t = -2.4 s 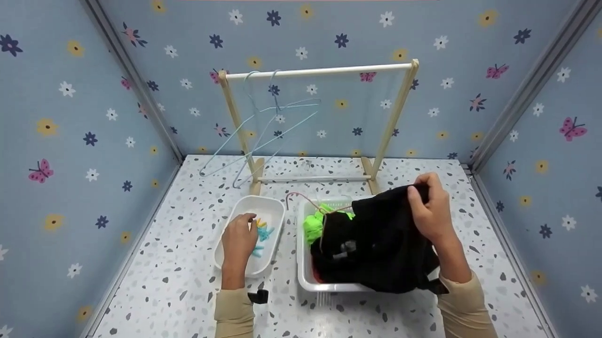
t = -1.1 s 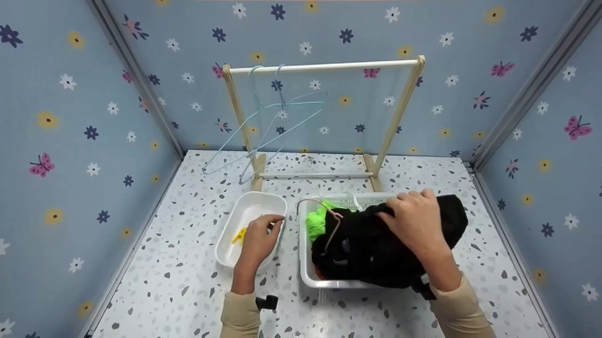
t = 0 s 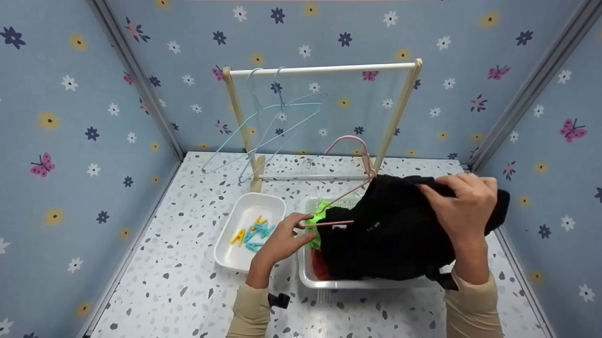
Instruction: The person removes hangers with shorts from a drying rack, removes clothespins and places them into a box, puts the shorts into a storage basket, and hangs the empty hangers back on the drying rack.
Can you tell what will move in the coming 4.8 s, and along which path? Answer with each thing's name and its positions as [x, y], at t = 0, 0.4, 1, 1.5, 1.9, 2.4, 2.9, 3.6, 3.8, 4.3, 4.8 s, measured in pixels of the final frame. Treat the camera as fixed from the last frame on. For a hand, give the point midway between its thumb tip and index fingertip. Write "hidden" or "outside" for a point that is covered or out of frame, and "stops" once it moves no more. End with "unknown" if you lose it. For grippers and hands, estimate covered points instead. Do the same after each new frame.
black shorts: [400, 228] [401, 227] [389, 227] [385, 233] [386, 234] [390, 237] [387, 238] [399, 237] [399, 236] [395, 237] [387, 239]
pink wire hanger: [369, 195] [370, 194] [374, 196] [379, 202] [378, 202] [374, 207] [375, 208] [394, 202] [393, 201] [385, 203] [365, 208]
left hand: [309, 220] [317, 231] [290, 208] [295, 205] [297, 207] [313, 216] [304, 214] [311, 226] [312, 229] [302, 216] [315, 212]
right hand: [421, 177] [423, 174] [422, 185] [417, 195] [414, 195] [405, 195] [406, 198] [435, 194] [433, 192] [426, 191] [401, 192]

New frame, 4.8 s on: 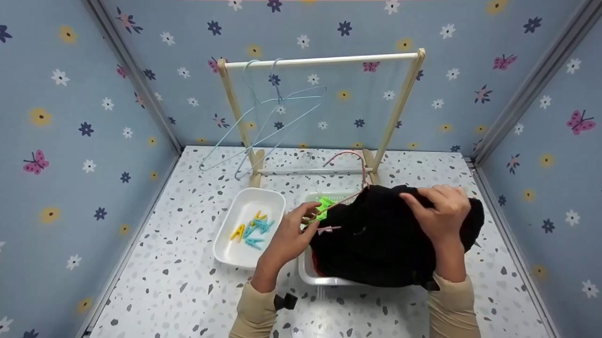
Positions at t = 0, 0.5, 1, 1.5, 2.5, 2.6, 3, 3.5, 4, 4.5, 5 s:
black shorts: [388, 237] [383, 238] [381, 238] [378, 239] [379, 238] [380, 237] [380, 235] [380, 234] [376, 240] stops
pink wire hanger: [365, 205] [347, 208] [340, 209] [333, 209] [307, 206] [304, 205] [293, 203] [283, 198] [284, 193] [289, 196] [297, 199]
left hand: [314, 208] [321, 206] [315, 206] [308, 206] [281, 204] [279, 204] [266, 204] [252, 202] [255, 200] [260, 200] [269, 200]
right hand: [402, 188] [386, 189] [368, 185] [372, 188] [398, 186] [401, 185] [401, 182] [399, 181] [379, 192] [378, 196] [392, 179]

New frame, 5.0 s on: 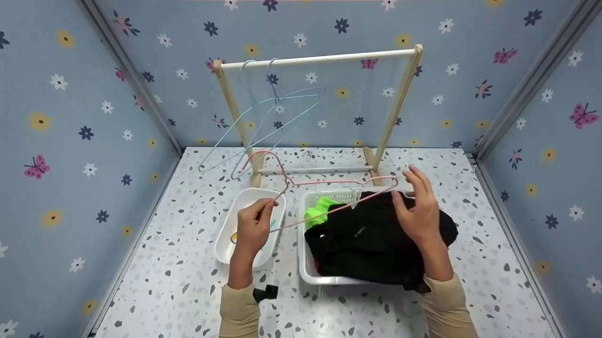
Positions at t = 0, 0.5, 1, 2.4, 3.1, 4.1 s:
pink wire hanger: [296, 199] [313, 205] [322, 203] [380, 127] [387, 113] [368, 115]
left hand: [268, 200] [279, 201] [289, 194] [286, 216] [289, 218] [293, 222]
right hand: [391, 177] [388, 194] [398, 196] [430, 146] [429, 141] [398, 170]

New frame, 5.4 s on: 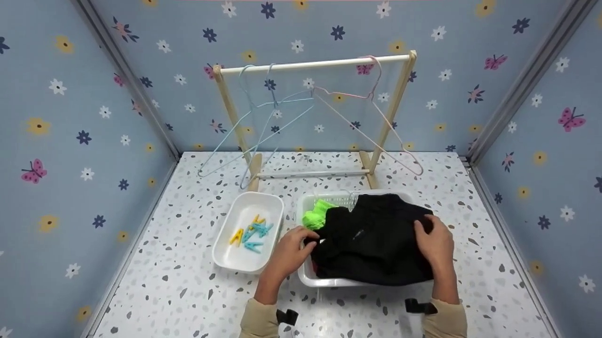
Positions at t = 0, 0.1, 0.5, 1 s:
right hand: [413, 213] [410, 214] [391, 226] [398, 222]

